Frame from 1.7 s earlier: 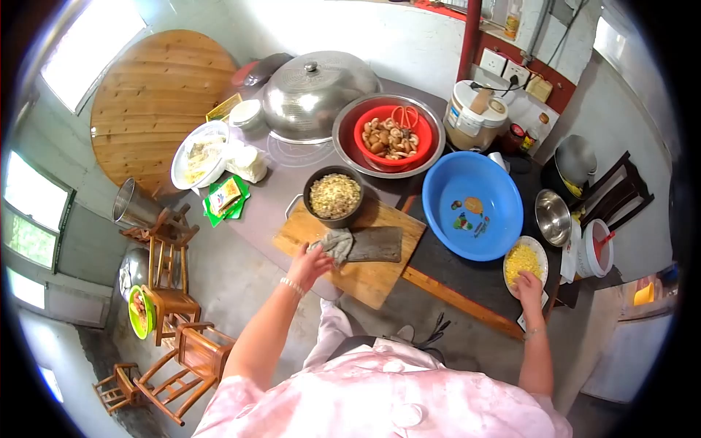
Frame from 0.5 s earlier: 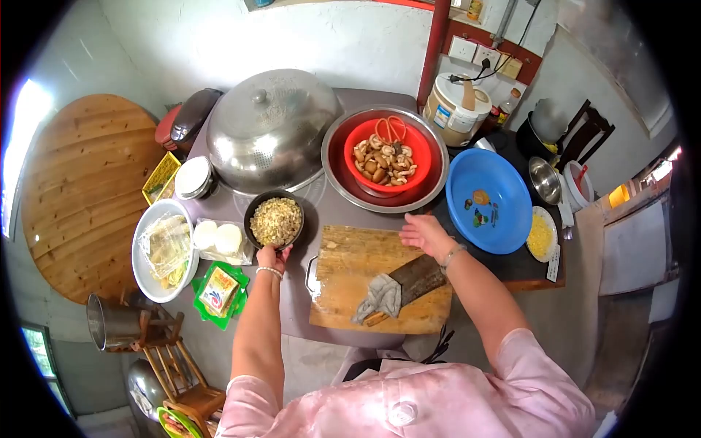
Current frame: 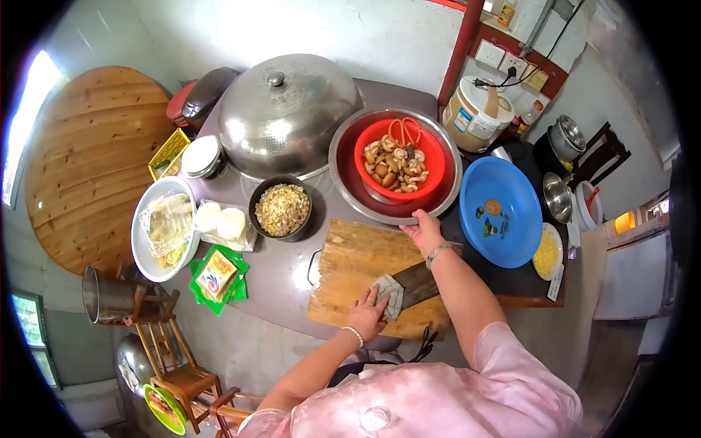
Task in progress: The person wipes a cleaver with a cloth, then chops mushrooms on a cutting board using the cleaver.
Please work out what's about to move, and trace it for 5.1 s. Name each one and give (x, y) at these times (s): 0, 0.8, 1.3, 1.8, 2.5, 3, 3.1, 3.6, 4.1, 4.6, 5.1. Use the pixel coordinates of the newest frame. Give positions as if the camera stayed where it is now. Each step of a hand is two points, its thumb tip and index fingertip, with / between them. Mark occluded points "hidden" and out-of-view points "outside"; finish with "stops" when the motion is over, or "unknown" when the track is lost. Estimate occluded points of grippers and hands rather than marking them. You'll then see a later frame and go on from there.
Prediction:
cleaver with wooden handle: (412, 287) (417, 278) (418, 283) (446, 268) (442, 274) (438, 275) (434, 277) (383, 282) (382, 274) (369, 273) (393, 280)
grey cloth: (389, 295) (391, 301) (398, 303) (416, 297) (422, 312) (420, 312) (422, 314) (404, 319) (395, 311) (400, 315) (406, 320)
large steel basin with red colander: (395, 165) (386, 182) stops
shiitake mushroom: hidden hidden hidden hidden hidden (389, 199) (389, 213) (359, 282) (369, 277) (367, 284) (362, 284)
left hand: (384, 325)/(386, 296) (381, 319)/(387, 295) (388, 326)/(395, 306) (379, 224)/(381, 215) (379, 192)/(393, 179) (391, 181)/(388, 178) (386, 207)/(384, 208) (361, 284)/(356, 275) (372, 285)/(368, 270) (368, 291)/(366, 278) (396, 334)/(395, 316)
right hand: (414, 211)/(412, 210) (408, 301)/(411, 304) (394, 305)/(394, 310) (439, 289)/(440, 285) (443, 301)/(447, 290) (442, 304)/(449, 293) (446, 306)/(451, 295) (405, 307)/(407, 298) (396, 299)/(403, 296) (391, 301)/(391, 297) (409, 313)/(413, 306)

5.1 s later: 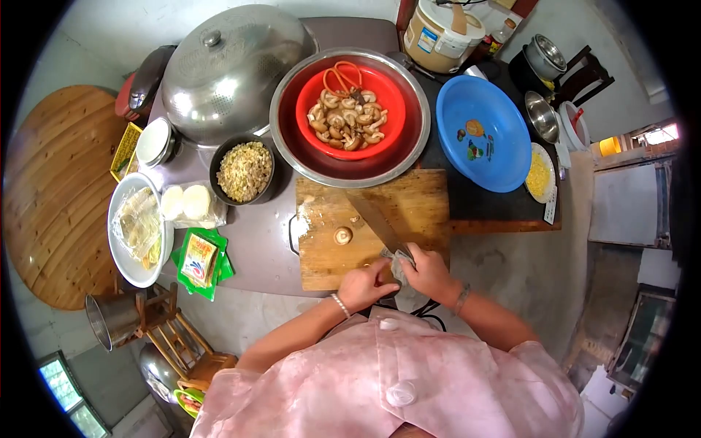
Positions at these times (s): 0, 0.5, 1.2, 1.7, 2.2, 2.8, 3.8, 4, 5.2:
cleaver with wooden handle: (378, 224) (410, 206) (393, 205) (388, 202) (412, 208) (397, 224) (365, 219) (352, 223) (339, 227)
grey cloth: (400, 266) (406, 253) (393, 251) (389, 248) (405, 254) (417, 253) (390, 246) (378, 246) (364, 248)
left hand: (392, 284)/(387, 264) (404, 252)/(412, 257) (392, 256)/(399, 249) (383, 260)/(375, 253) (407, 273)/(411, 259) (346, 221)/(342, 212) (344, 236)/(335, 237) stops
right hand: (401, 260)/(404, 251) (416, 239)/(408, 245) (408, 256)/(391, 249) (401, 249)/(389, 245) (400, 250)/(394, 247) (412, 255)/(417, 244) (386, 247)/(386, 225) (380, 249)/(376, 231) (372, 250)/(365, 238)

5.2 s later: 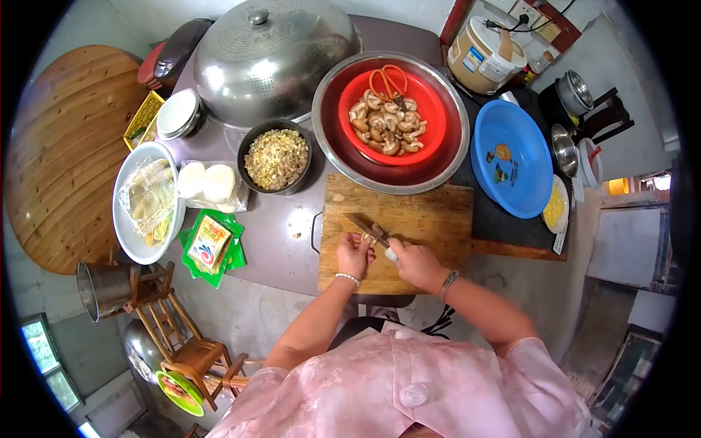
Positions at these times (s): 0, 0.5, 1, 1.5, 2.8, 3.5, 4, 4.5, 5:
cleaver with wooden handle: (369, 231) (374, 231) (369, 232) (373, 234) (396, 230) (397, 221) (387, 217) stops
grey cloth: (391, 255) (399, 255) (391, 258) (395, 258) (420, 259) (414, 249) (405, 246) stops
shiitake mushroom: (366, 239) (367, 239) (368, 239) (368, 239) (373, 229) (381, 228) stops
left hand: (370, 239)/(361, 239) (369, 237)/(360, 238) (367, 237)/(360, 238) (366, 240)/(360, 238) (360, 244)/(362, 230) (380, 238)/(378, 221) (376, 230)/(379, 226) stops
right hand: (399, 259)/(394, 245) (405, 259)/(400, 246) (401, 262)/(394, 251) (405, 262)/(401, 253) (425, 263)/(419, 244) (417, 256)/(415, 238) (411, 250)/(407, 236) (410, 254)/(403, 239) (410, 253)/(407, 243)

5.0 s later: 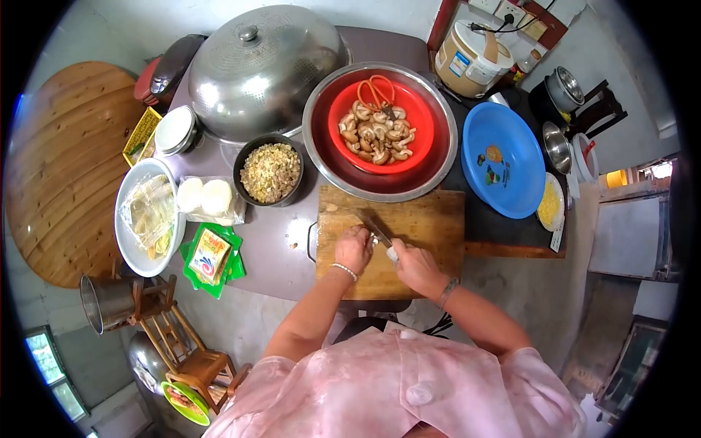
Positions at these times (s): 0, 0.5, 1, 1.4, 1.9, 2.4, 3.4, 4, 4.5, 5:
cleaver with wooden handle: (373, 228) (372, 230) (371, 232) (369, 232) (371, 235) (371, 235) (368, 238) (368, 239) (367, 234) (367, 243)
left hand: (368, 240)/(366, 236) (369, 239)/(368, 236) (368, 244)/(366, 239) (366, 242)/(366, 239) (367, 247)/(366, 242) (367, 243)/(363, 241) (364, 246)/(360, 245) (362, 246)/(358, 246) (364, 251)/(362, 246) (365, 256)/(362, 249)
right hand: (401, 259)/(397, 249) (399, 262)/(395, 253) (399, 264)/(394, 252) (398, 265)/(392, 252) (401, 267)/(397, 256) (399, 266)/(394, 255) (398, 269)/(392, 257) (399, 272)/(393, 261) (398, 265)/(394, 252) (396, 273)/(390, 259)

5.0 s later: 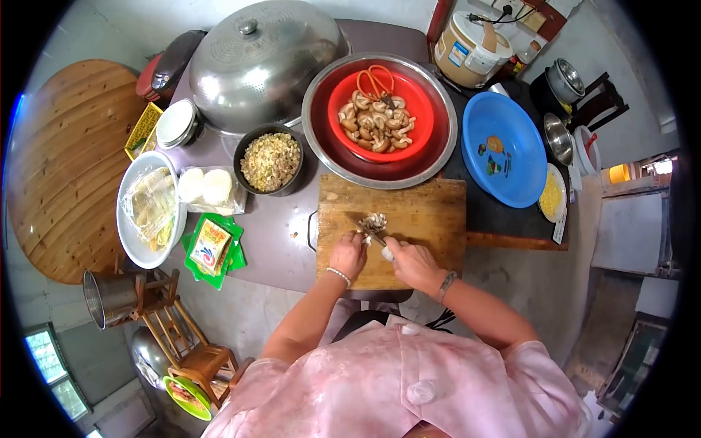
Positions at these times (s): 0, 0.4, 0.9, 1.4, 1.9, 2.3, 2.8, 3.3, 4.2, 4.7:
cleaver with wooden handle: (367, 230) (368, 227) (367, 227) (368, 230) (365, 232) (370, 227) (393, 230) (388, 218) (341, 229) (333, 231)
grey cloth: (388, 253) (386, 251) (386, 249) (389, 253) (387, 254) (392, 248) (414, 257) (410, 236) (367, 251) (356, 252)
shiitake mushroom: hidden hidden hidden hidden hidden hidden hidden (343, 185) (335, 246) (338, 246)
left hand: (366, 244)/(362, 237) (365, 236)/(361, 234) (363, 236)/(359, 235) (360, 241)/(357, 241) (361, 240)/(355, 241) (361, 229)/(356, 230) (387, 148)/(381, 146) (330, 183)/(335, 173) (343, 251)/(329, 241) (344, 251)/(333, 246)
right hand: (397, 260)/(390, 246) (397, 260)/(391, 247) (397, 259)/(391, 245) (399, 260)/(394, 249) (399, 262)/(392, 251) (402, 255)/(397, 243) (422, 261)/(418, 251) (419, 245)/(414, 232) (371, 257)/(372, 244) (364, 257)/(364, 249)

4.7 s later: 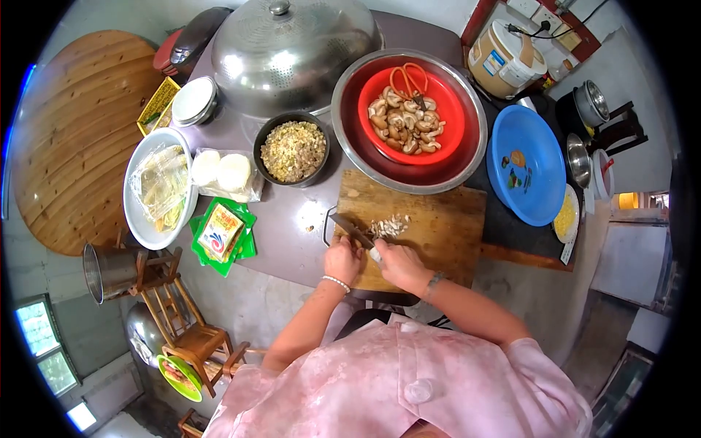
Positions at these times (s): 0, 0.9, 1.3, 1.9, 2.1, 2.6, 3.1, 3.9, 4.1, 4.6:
cleaver with wooden handle: (354, 231) (393, 220) (368, 226) (388, 221) (392, 221) (374, 229) stops
grey cloth: (375, 254) (415, 249) (393, 252) (410, 248) (414, 248) (396, 253) stops
shiitake mushroom: (355, 245) (358, 247) (360, 247) (367, 230) (369, 234) (369, 238) stops
left hand: (361, 251)/(350, 245) (350, 220)/(347, 218) (359, 259)/(357, 240) (364, 237)/(364, 230) (366, 244)/(369, 240) (362, 244)/(361, 243) (370, 235)/(368, 250) stops
right hand: (383, 261)/(383, 252) (413, 254)/(416, 235) (393, 258)/(396, 245) (408, 251)/(411, 237) (412, 253)/(416, 240) (404, 260)/(401, 248) (402, 257)/(399, 250) stops

